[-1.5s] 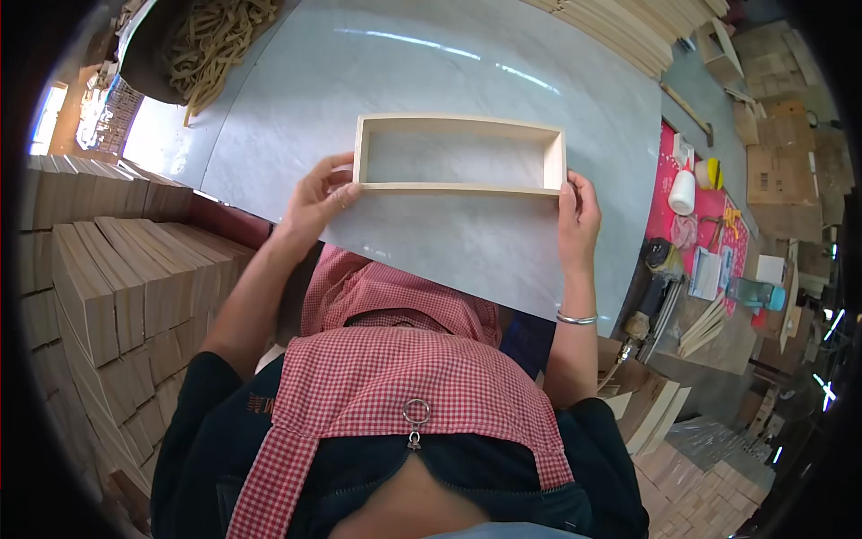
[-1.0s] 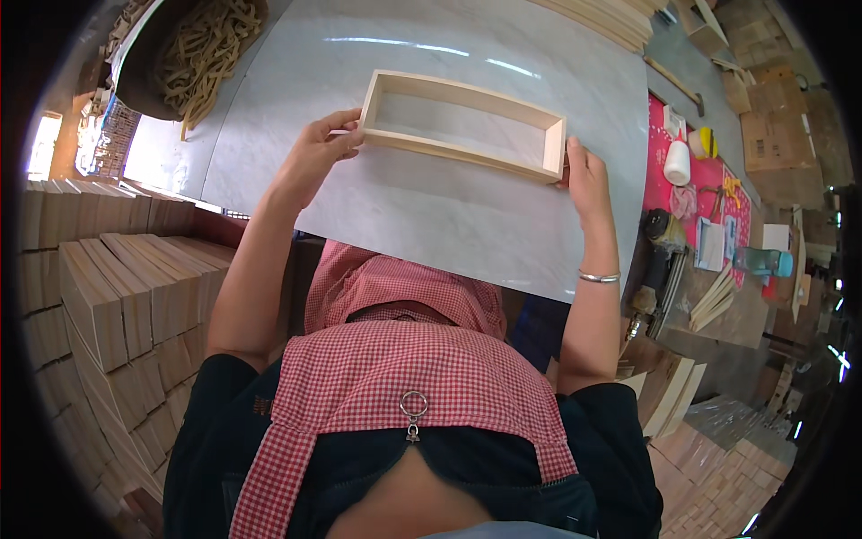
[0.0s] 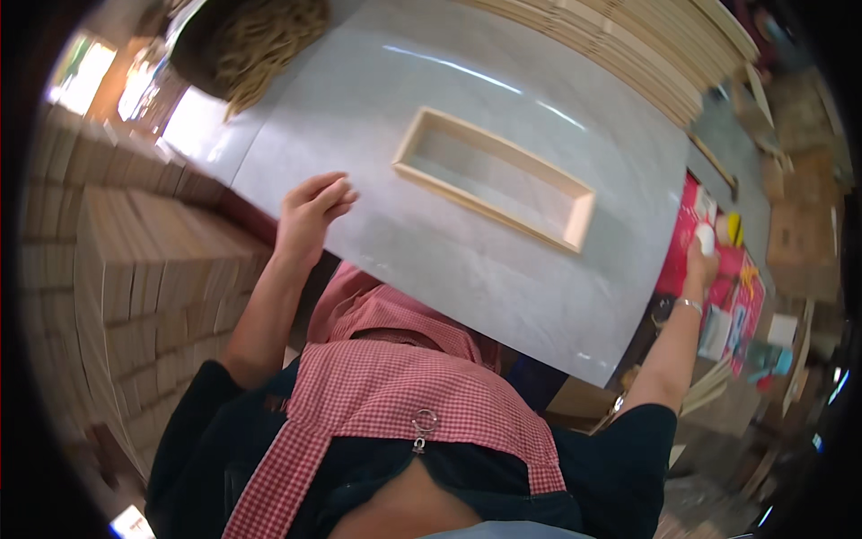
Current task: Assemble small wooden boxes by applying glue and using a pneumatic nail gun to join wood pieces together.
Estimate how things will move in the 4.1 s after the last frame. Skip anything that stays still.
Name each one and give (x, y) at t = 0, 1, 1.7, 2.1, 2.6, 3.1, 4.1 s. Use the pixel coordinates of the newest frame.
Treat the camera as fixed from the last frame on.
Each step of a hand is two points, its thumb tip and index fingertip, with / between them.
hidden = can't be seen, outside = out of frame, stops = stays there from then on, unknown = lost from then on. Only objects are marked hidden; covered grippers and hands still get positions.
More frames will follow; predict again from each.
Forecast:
white glue bottle with red nozzle: (704, 239) (472, 221) (461, 211) (457, 193) (473, 166) (564, 204) (629, 281)
left hand: (339, 183)/(345, 176) (459, 291)/(471, 272) (461, 298)/(465, 276) (460, 298)/(464, 277) (456, 297)/(460, 277) (452, 294)/(455, 276) (449, 294)/(453, 274)
right hand: (693, 238)/(705, 252) (493, 227)/(518, 197) (473, 215)/(500, 187) (468, 195)/(498, 171) (478, 167)/(514, 152) (572, 203)/(603, 197) (638, 284)/(659, 282)

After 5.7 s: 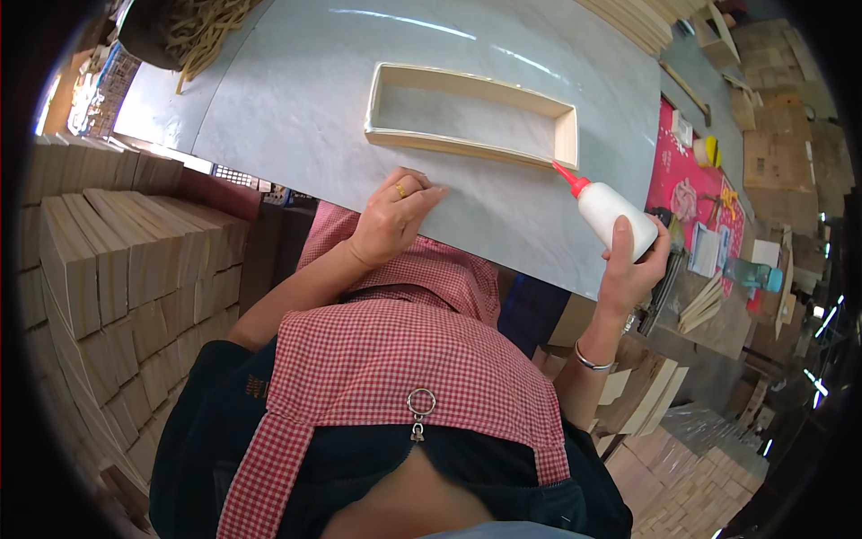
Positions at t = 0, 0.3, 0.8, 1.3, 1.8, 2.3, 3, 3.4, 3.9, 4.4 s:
white glue bottle with red nozzle: (613, 217) (635, 224) (695, 158) (682, 167) stops
thin rectangular wooden panel: hidden hidden hidden hidden (588, 385) (547, 126) (495, 93) (460, 105) (452, 108) (478, 112)
left hand: (435, 204)/(446, 194) (431, 197)/(444, 187) (426, 188)/(442, 179) (407, 201)/(425, 197) (399, 197)/(410, 179) (354, 169)/(344, 150) (367, 162)/(361, 139) (374, 136)/(369, 125) (373, 137)/(368, 129) (368, 138)/(362, 131)
right hand: (622, 220)/(641, 215) (645, 227)/(655, 228) (681, 156)/(690, 170) (685, 336)/(683, 343) (603, 392)/(589, 409) (579, 208)/(601, 133) (553, 147)/(539, 70) (514, 146)/(503, 77) (509, 146)/(497, 81) (594, 150)/(597, 135)

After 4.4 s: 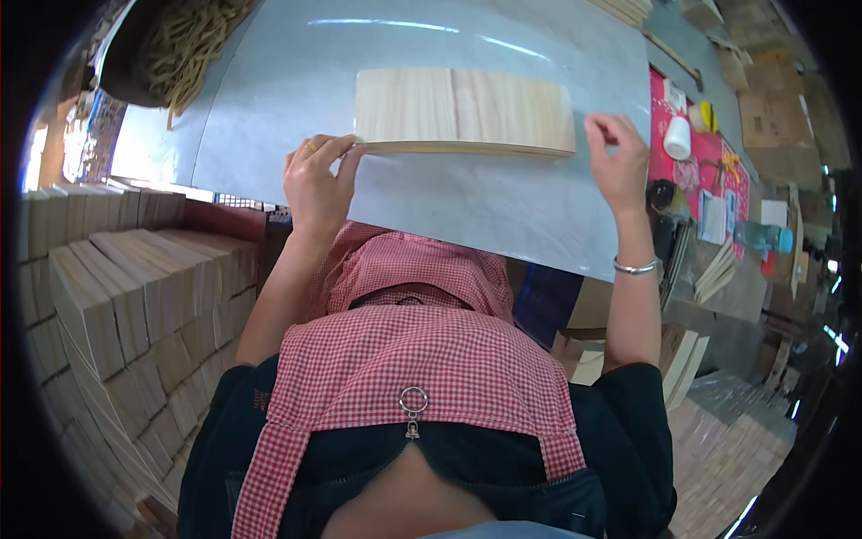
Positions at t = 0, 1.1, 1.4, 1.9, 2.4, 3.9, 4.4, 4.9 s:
thin rectangular wooden panel: (465, 109) (461, 121) (478, 122) (462, 126) (457, 129) (459, 126) (457, 129) (455, 122)
yellow pneumatic nail gun: (668, 229) (668, 229) (668, 229) (668, 229) (666, 225) (629, 216) (625, 210) (622, 207)
left hand: (359, 151)/(353, 144) (336, 164)/(325, 162) (444, 164)/(422, 135) (523, 171)/(513, 141) (531, 164)/(519, 136) (537, 164)/(535, 130) (533, 170)/(531, 133) (374, 146)/(381, 110)
right hand: (587, 132)/(587, 116) (563, 178)/(567, 184) (563, 181)/(568, 187) (561, 182)/(566, 187) (650, 234)/(669, 235) (609, 232)/(616, 240) (609, 227)/(615, 236) (611, 223)/(620, 229)

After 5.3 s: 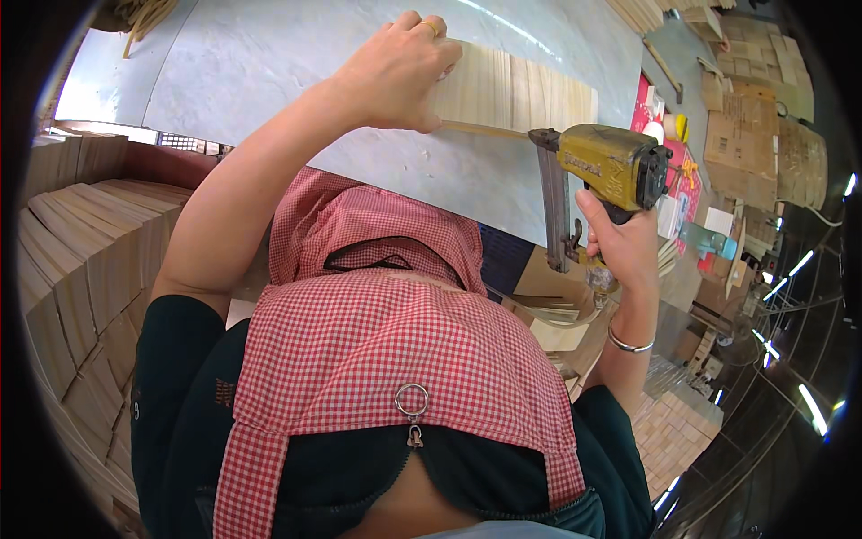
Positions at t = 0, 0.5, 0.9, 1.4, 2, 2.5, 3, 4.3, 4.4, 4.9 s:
rectangular wooden box frame: (506, 100) (505, 98) (520, 90) (543, 92) (396, 53) (416, 46) stops
thin rectangular wooden panel: (509, 90) (507, 88) (529, 83) (551, 88) (399, 48) (423, 35) stops
yellow pneumatic nail gun: (603, 181) (602, 179) (588, 170) (592, 166) (599, 174) (582, 182) (531, 194) (567, 146) (567, 145) (594, 166)
left hand: (418, 98)/(431, 64) (424, 107)/(433, 68) (431, 114)/(441, 68) (452, 119)/(471, 63) (381, 161)/(334, 85) outside outside outside outside outside
right hand: (582, 195)/(588, 197) (580, 191)/(585, 198) (564, 186)/(573, 186) (559, 190)/(570, 188) (578, 197)/(591, 185) (564, 208)/(576, 191) (509, 218)/(522, 197) (552, 174)/(557, 151) (553, 173)/(558, 150) (571, 180)/(586, 178)

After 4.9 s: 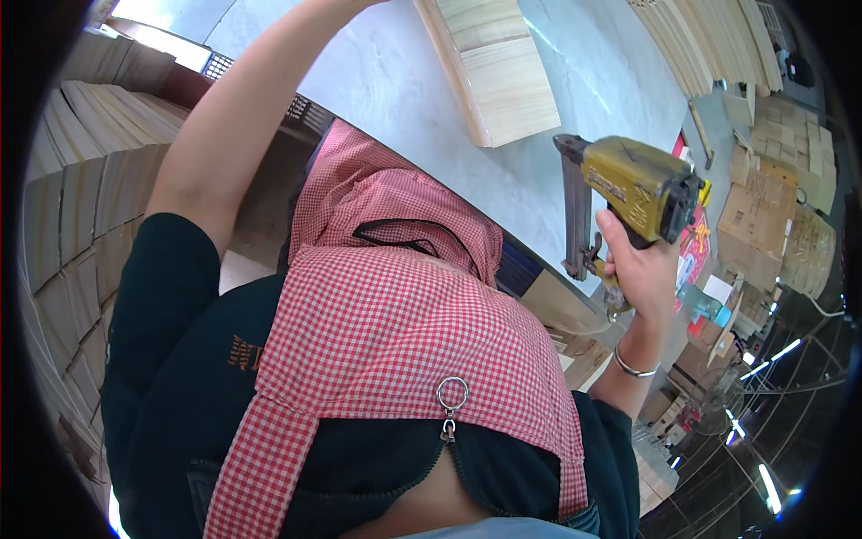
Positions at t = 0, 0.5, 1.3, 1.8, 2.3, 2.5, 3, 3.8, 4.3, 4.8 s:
rectangular wooden box frame: (486, 54) (483, 44) (477, 78) (488, 71) (486, 73) (486, 77) (479, 68) (455, 60) (452, 56) (446, 58)
thin rectangular wooden panel: (496, 47) (487, 36) (478, 71) (488, 65) (485, 68) (486, 72) (482, 63) (467, 52) (463, 45) (456, 47)
yellow pneumatic nail gun: (630, 202) (636, 224) (644, 191) (612, 165) (604, 155) (605, 164) (604, 164) (480, 118) (466, 62) (418, 26)
left hand: outside (530, 78)/(554, 27) (522, 109)/(531, 51) (447, 84)/(472, 13) (450, 79)/(474, 16) (455, 82)/(474, 20) (448, 95)/outside (407, 104)/outside (409, 107)/outside (407, 107)/(401, 0)
right hand: (605, 210)/(617, 213) (612, 233)/(620, 232) (621, 196)/(622, 207) (589, 180)/(596, 185) (580, 177)/(592, 178) (582, 183)/(593, 189) (577, 182)/(591, 183) (469, 164)/(494, 145) (474, 114)/(501, 107) (452, 74)/(483, 77)

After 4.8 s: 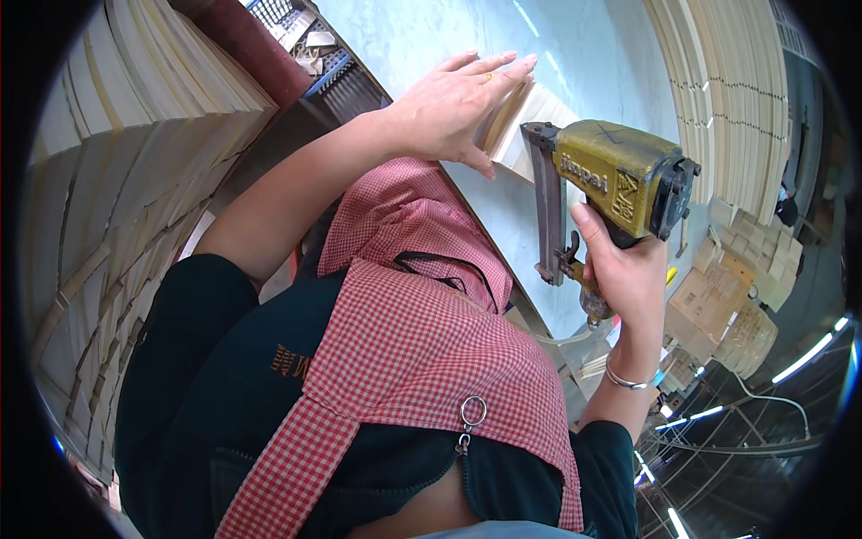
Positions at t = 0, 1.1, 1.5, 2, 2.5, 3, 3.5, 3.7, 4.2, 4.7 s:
rectangular wooden box frame: (541, 139) (527, 139) (517, 119) (548, 110) (528, 95) hidden hidden hidden hidden hidden
thin rectangular wooden panel: (555, 135) (549, 146) (544, 131) (576, 148) (536, 111) hidden hidden hidden hidden hidden
yellow pneumatic nail gun: (609, 191) (601, 317) (607, 338) (607, 338) (607, 338) hidden hidden hidden hidden hidden
left hand: (482, 160)/(532, 67) (451, 84)/(468, 67) (443, 73)/(457, 61) (478, 19)/(485, 3) (493, 152)/(471, 125) (324, 261)/(148, 112) unknown
right hand: (578, 200)/(589, 201) (588, 323)/(604, 324) (614, 235)/(614, 228) (605, 245)/(603, 223) (581, 162)/(576, 170) (579, 232)/(558, 179) (497, 171)/(469, 146) (505, 163)/(480, 143) (476, 168)/(455, 155) (463, 156)/(447, 136)

